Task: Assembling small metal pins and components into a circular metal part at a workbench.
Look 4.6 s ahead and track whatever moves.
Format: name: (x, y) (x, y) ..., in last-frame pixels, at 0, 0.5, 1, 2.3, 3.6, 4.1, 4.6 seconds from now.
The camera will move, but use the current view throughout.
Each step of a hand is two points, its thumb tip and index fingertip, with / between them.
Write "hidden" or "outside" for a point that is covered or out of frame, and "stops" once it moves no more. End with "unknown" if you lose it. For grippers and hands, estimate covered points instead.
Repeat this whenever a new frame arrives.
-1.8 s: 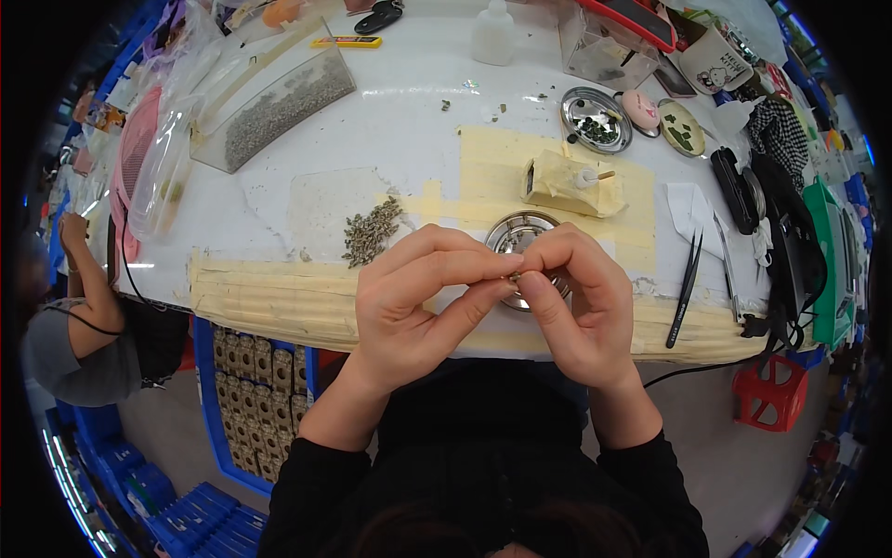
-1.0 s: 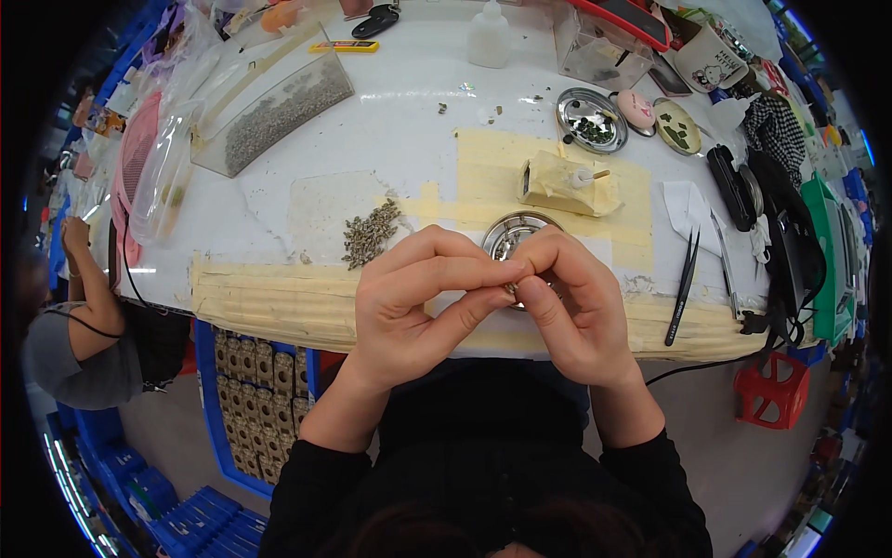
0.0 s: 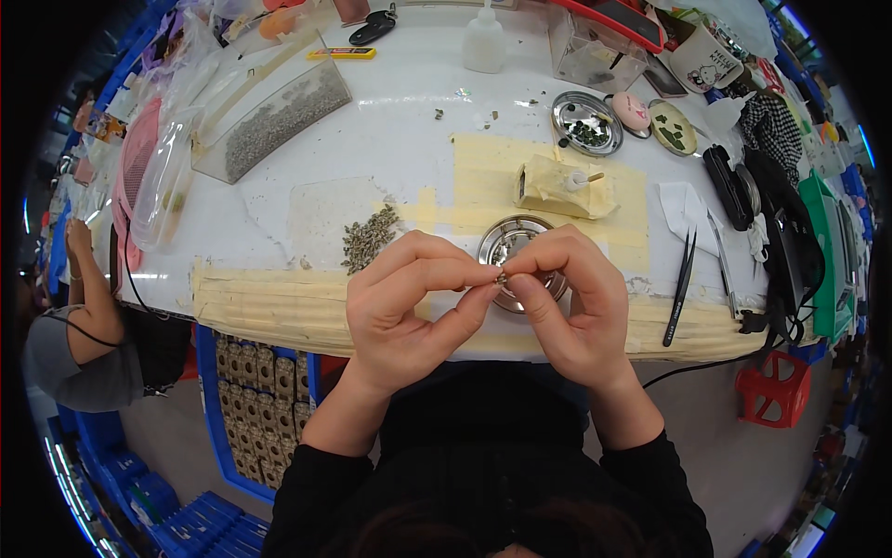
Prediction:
small metal part: (502, 279) (499, 261) (504, 266) stops
needle applicator with tan handle: (595, 177) (595, 177) (595, 177) (595, 177) (542, 256) (546, 256) (616, 206)
left hand: (485, 289)/(489, 269) (482, 269)/(482, 254) (486, 275)/(487, 257) stops
right hand: (515, 277)/(518, 270) (615, 188)/(622, 168) (599, 206)/(605, 187) (607, 210)/(617, 191) (559, 253)/(559, 238) (559, 250)/(560, 235) (633, 200)/(635, 197)

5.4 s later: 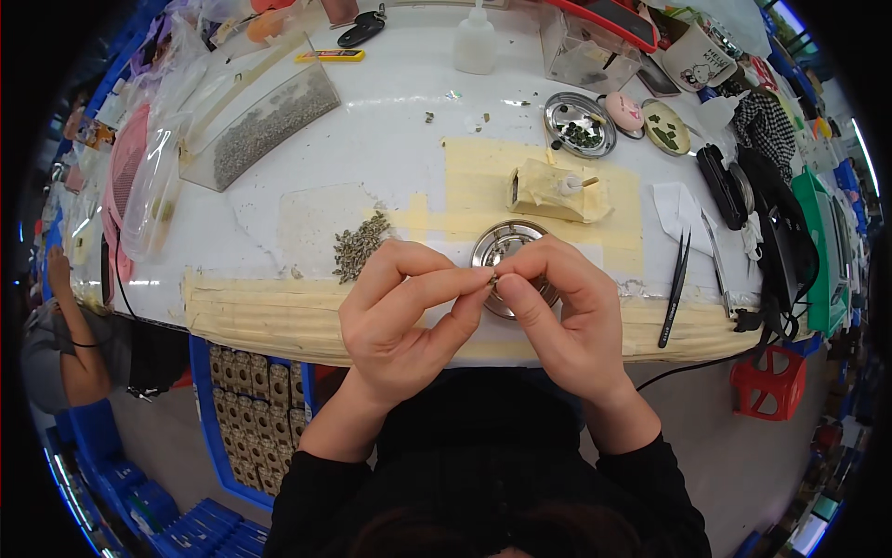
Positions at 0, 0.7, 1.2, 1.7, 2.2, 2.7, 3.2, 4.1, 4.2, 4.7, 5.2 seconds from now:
small metal part: (495, 280) (501, 292) (502, 278) (501, 275) (507, 281) (501, 298) (499, 292) (498, 281) (499, 281) (496, 279) (494, 271)
left hand: (480, 287)/(483, 268) (483, 299)/(491, 277) (480, 284)/(484, 269) (481, 281)/(482, 267) (487, 291)/(487, 273) (484, 304)/(492, 284) (485, 295)/(486, 278) (482, 289)/(486, 270) (481, 288)/(485, 269) (482, 285)/(483, 268) (479, 282)/(478, 265)
right hand: (500, 284)/(498, 278) (504, 296)/(506, 291) (511, 285)/(519, 272) (504, 284)/(513, 270) (512, 283)/(519, 281) (511, 295)/(502, 292) (508, 299)/(498, 279) (498, 300)/(498, 279) (496, 300)/(502, 274) (492, 301)/(494, 269) (498, 293)/(507, 272)

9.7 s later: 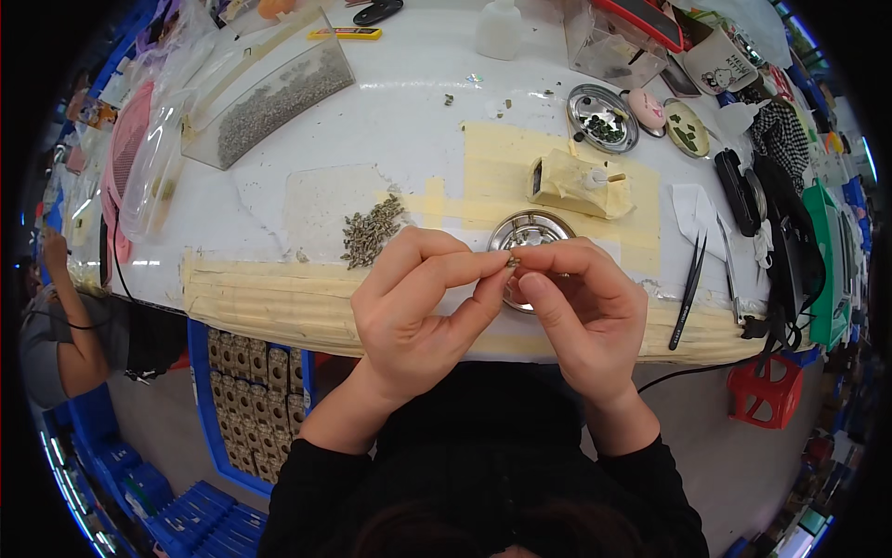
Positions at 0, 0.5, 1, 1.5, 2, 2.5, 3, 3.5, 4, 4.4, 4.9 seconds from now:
small metal part: (513, 261) (511, 260) (499, 252) (496, 249) (500, 255) (522, 273) (532, 272) hidden hidden hidden hidden
small metal part: hidden hidden hidden hidden hidden hidden hidden hidden hidden (419, 227) (463, 241)
left hand: (495, 270)/(496, 252) (491, 273)/(494, 258) (486, 267)/(491, 255) (484, 267)/(485, 258) (486, 272)/(485, 253) (499, 283)/(506, 268) (509, 280)/(518, 266) (375, 255)/(370, 245) (389, 231)/(380, 225) (416, 234)/(405, 227) (512, 270)/(506, 245)
right hand: (523, 285)/(518, 256) (526, 280)/(522, 247) (512, 259)/(507, 240) (510, 255)/(510, 242) (512, 260)/(510, 240) (550, 405)/(526, 404) outside (549, 453)/(534, 455) (528, 443)/(509, 429) (537, 370)/(527, 351) (538, 276)/(536, 255)

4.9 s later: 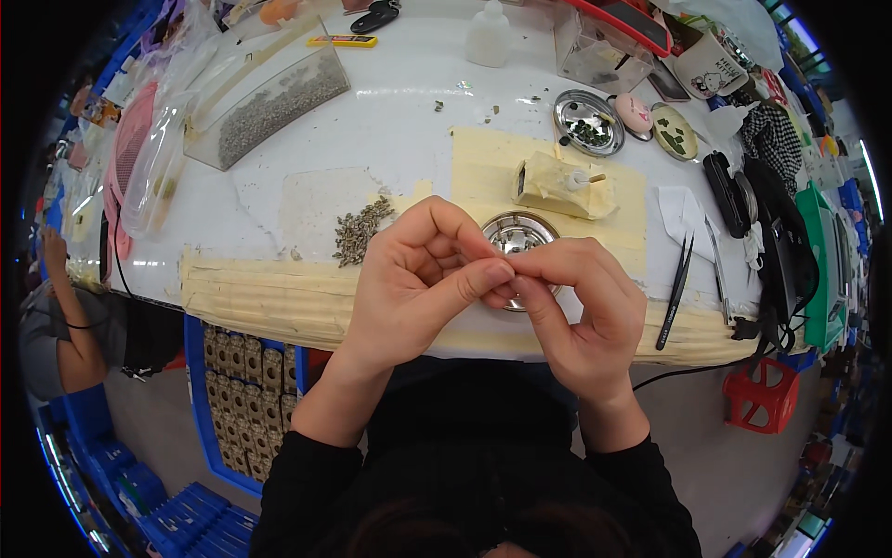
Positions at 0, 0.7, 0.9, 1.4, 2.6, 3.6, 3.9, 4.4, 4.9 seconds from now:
small metal part: (447, 240) (511, 262) (512, 264) (514, 271) (516, 272) (505, 258) stops
needle applicator with tan handle: (596, 179) (596, 179) (596, 179) (596, 179) (596, 179) (585, 232) (550, 254) stops
left hand: (493, 268)/(488, 244) (489, 272)/(498, 249) (494, 274)/(502, 249) (497, 277)/(504, 257) (498, 278)/(501, 261) (488, 263)/(493, 247) stops
right hand: (520, 274)/(516, 253) (528, 282)/(514, 256) (535, 284)/(515, 260) (524, 282)/(518, 270) (523, 272)/(521, 264) (591, 228)/(602, 217) (574, 246)/(562, 229) (581, 253)/(568, 234) (574, 245)/(566, 231)

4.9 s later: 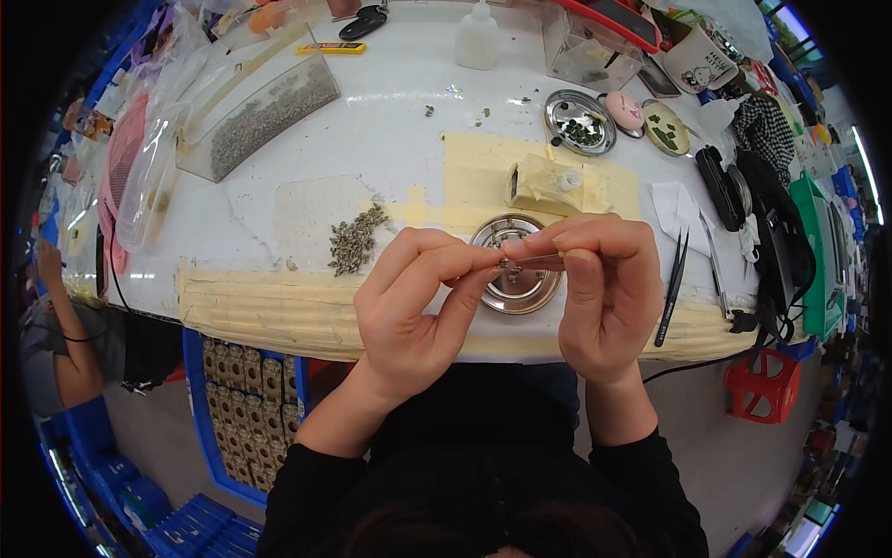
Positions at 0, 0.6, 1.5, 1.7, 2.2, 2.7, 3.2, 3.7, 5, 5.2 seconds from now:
needle applicator with tan handle: (544, 257) (583, 169) (589, 183) stops
right hand: (569, 247)/(561, 233) (597, 168)/(602, 156) (496, 276)/(500, 267) (500, 279)/(507, 268) (502, 282)/(506, 263) (507, 278)/(517, 263) (498, 283)/(501, 256) (503, 280)/(517, 267) (495, 284)/(500, 261) (504, 279)/(512, 254)

